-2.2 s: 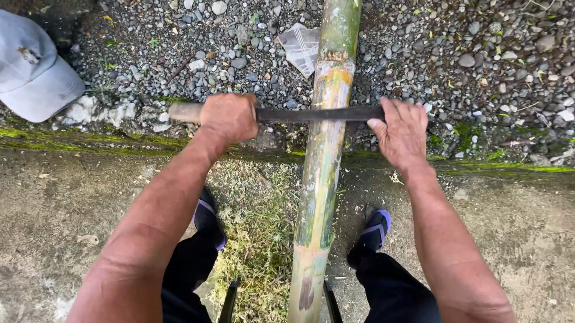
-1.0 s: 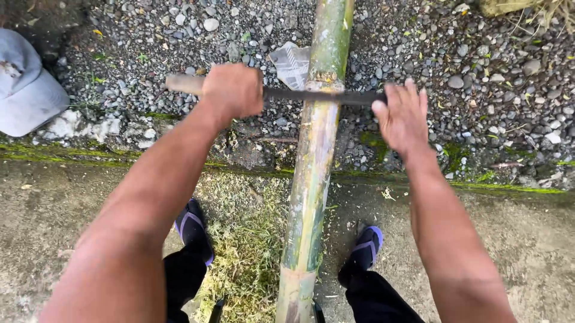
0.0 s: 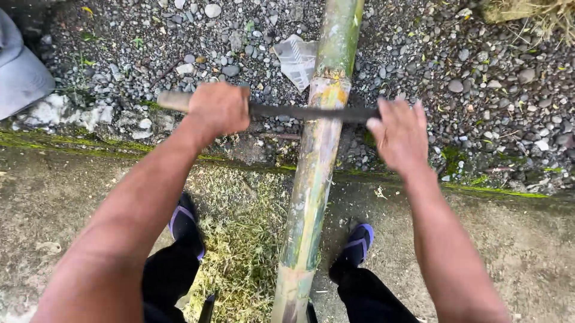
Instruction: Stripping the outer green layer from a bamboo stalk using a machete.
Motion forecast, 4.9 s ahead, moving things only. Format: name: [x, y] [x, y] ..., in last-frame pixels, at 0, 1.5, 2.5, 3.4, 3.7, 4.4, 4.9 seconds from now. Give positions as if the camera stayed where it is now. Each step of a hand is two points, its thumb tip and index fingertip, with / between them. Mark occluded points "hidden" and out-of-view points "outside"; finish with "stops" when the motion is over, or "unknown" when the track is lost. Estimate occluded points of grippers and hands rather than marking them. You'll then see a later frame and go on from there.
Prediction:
machete with wooden handle: [274, 110] [284, 171] [252, 259] [168, 278] [173, 282] [190, 275] [199, 267]
left hand: [241, 106]/[238, 107] [239, 185]/[235, 182] [235, 304]/[231, 292] [202, 303]/[205, 309] [207, 308]/[209, 313] [214, 306]/[218, 294] [225, 296]/[228, 287]
right hand: [370, 120]/[382, 98] outside outside/[348, 313] [328, 251]/[335, 245] [319, 297]/[309, 294] [299, 294]/[302, 267] [313, 261]/[304, 240]

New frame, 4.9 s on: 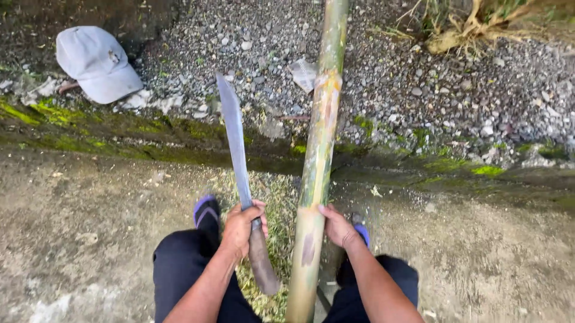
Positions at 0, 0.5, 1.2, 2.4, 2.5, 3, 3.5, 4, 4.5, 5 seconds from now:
machete with wooden handle: [243, 187] [284, 177] [288, 172] [188, 224] [191, 231] [202, 233] [180, 246] [199, 249] [196, 254] [200, 254]
partly stripped bamboo stalk: [319, 157] [323, 127] [322, 124] [299, 314] stops
left hand: [261, 209]/[262, 204] [297, 203]/[296, 189] [299, 197]/[298, 194] [211, 230]/[209, 225] [207, 235]/[207, 232] [218, 237]/[219, 233] [201, 254]/[202, 246] [216, 258]/[218, 250] [213, 264]/[215, 255] [221, 266]/[223, 257]
right hand: [321, 206]/[313, 201] [326, 175]/[307, 172] [313, 181]/[315, 175] outside/[478, 314] outside/[474, 311] [430, 281]/[400, 264] [425, 276]/[396, 260] [427, 281]/[403, 263] [429, 280]/[402, 261] [421, 274]/[397, 256]

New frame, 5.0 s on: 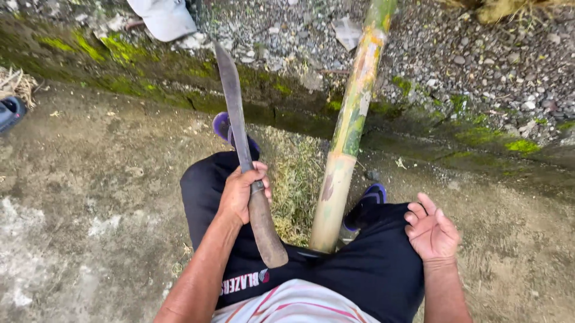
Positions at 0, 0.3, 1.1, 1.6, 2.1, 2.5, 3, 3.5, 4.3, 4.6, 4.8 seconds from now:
machete with wooden handle: [244, 158] [254, 156] [329, 138] [324, 147] [328, 162] [327, 161] [331, 158] [333, 161] [334, 161] [333, 162] [330, 165]
left hand: [261, 171]/[263, 165] [269, 168]/[269, 163] [311, 147]/[299, 157] [310, 158]/[300, 175] [315, 170]/[307, 177] [317, 170]/[306, 174] [319, 169]/[310, 175] [318, 171]/[311, 177] [318, 170]/[310, 175] [318, 169]/[307, 173] [317, 171]/[304, 174]
right hand: [442, 211]/[421, 195] [443, 213]/[424, 196] [367, 168]/[368, 148] [362, 201]/[360, 190] [362, 191]/[371, 171] [353, 186]/[361, 173] [351, 185]/[357, 173] [349, 186]/[353, 174] [348, 182]/[351, 171] [370, 163]/[373, 137] [372, 163]/[376, 148]

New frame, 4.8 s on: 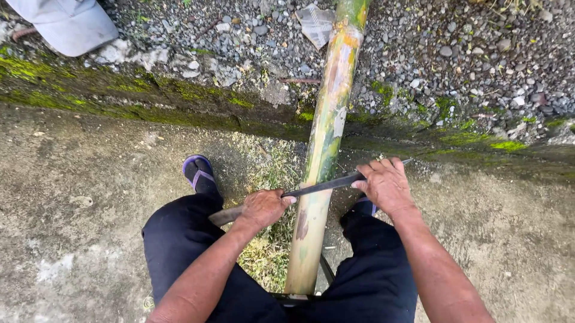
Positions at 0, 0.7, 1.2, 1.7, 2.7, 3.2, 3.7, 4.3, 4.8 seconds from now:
machete with wooden handle: [309, 189] [303, 194] [299, 193] [298, 193] [313, 59] [326, 20] [326, 23] [315, 80] [305, 145]
left hand: [295, 198]/[281, 199] [292, 202]/[280, 203] [293, 196]/[279, 197] [291, 199]/[276, 202] [309, 56]/[286, 63] [324, 17]/[304, 17] [322, 25]/[303, 24] [311, 81]/[289, 85] [302, 147]/[281, 150]
right hand: [355, 187]/[359, 167] [353, 192]/[358, 174] [351, 197]/[357, 177] [349, 198]/[353, 178] [365, 72]/[372, 68] [378, 38]/[388, 32] [378, 37]/[382, 21] [362, 90]/[373, 81] [351, 154]/[362, 146]

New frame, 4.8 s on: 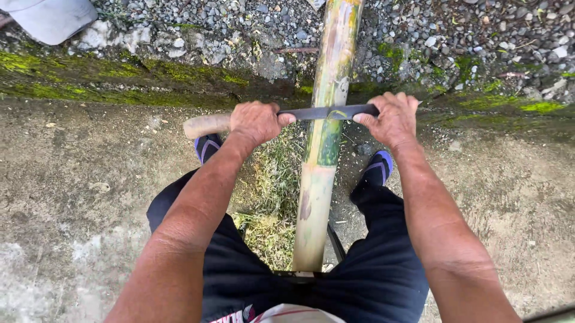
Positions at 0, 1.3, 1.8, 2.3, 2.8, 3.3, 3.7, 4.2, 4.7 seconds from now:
machete with wooden handle: [302, 114] outside [301, 38] [293, 134] [297, 134] [298, 104] [291, 147] [296, 141] [300, 103]
left hand: [298, 117]/[276, 120] outside [290, 39]/[274, 39] [282, 139]/[264, 144] [282, 136]/[267, 141] [283, 108]/[270, 114] [279, 143]/[261, 149] [277, 142]/[262, 149] [286, 108]/[270, 117]
right hand: [354, 121]/[367, 111] outside [356, 45]/[368, 35] [342, 141]/[354, 131] [344, 140]/[359, 127] [348, 106]/[359, 92] [339, 149]/[354, 136] [339, 143]/[354, 129] [349, 107]/[363, 94]

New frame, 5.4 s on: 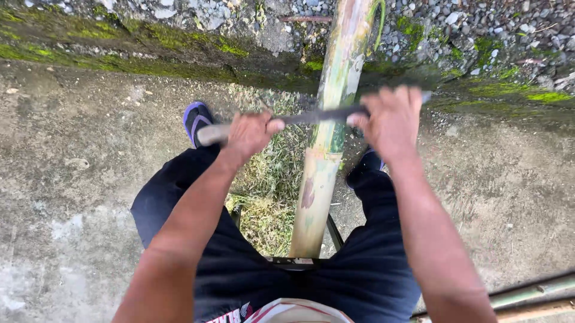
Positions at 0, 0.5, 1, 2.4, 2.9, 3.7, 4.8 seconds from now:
machete with wooden handle: [309, 118] [305, 132] [305, 154] [308, 130] [308, 127] [307, 127] [308, 139]
left hand: [283, 123]/[266, 129] [287, 134]/[268, 136] [294, 153]/[272, 152] [295, 135]/[275, 135] [293, 132]/[278, 135] [292, 129]/[277, 132] [286, 140]/[277, 140]
right hand: [349, 122]/[364, 105] [354, 136]/[367, 121] [357, 156]/[368, 140] [356, 141]/[370, 127] [358, 140]/[372, 125] [360, 136]/[373, 123] [352, 145]/[364, 131]

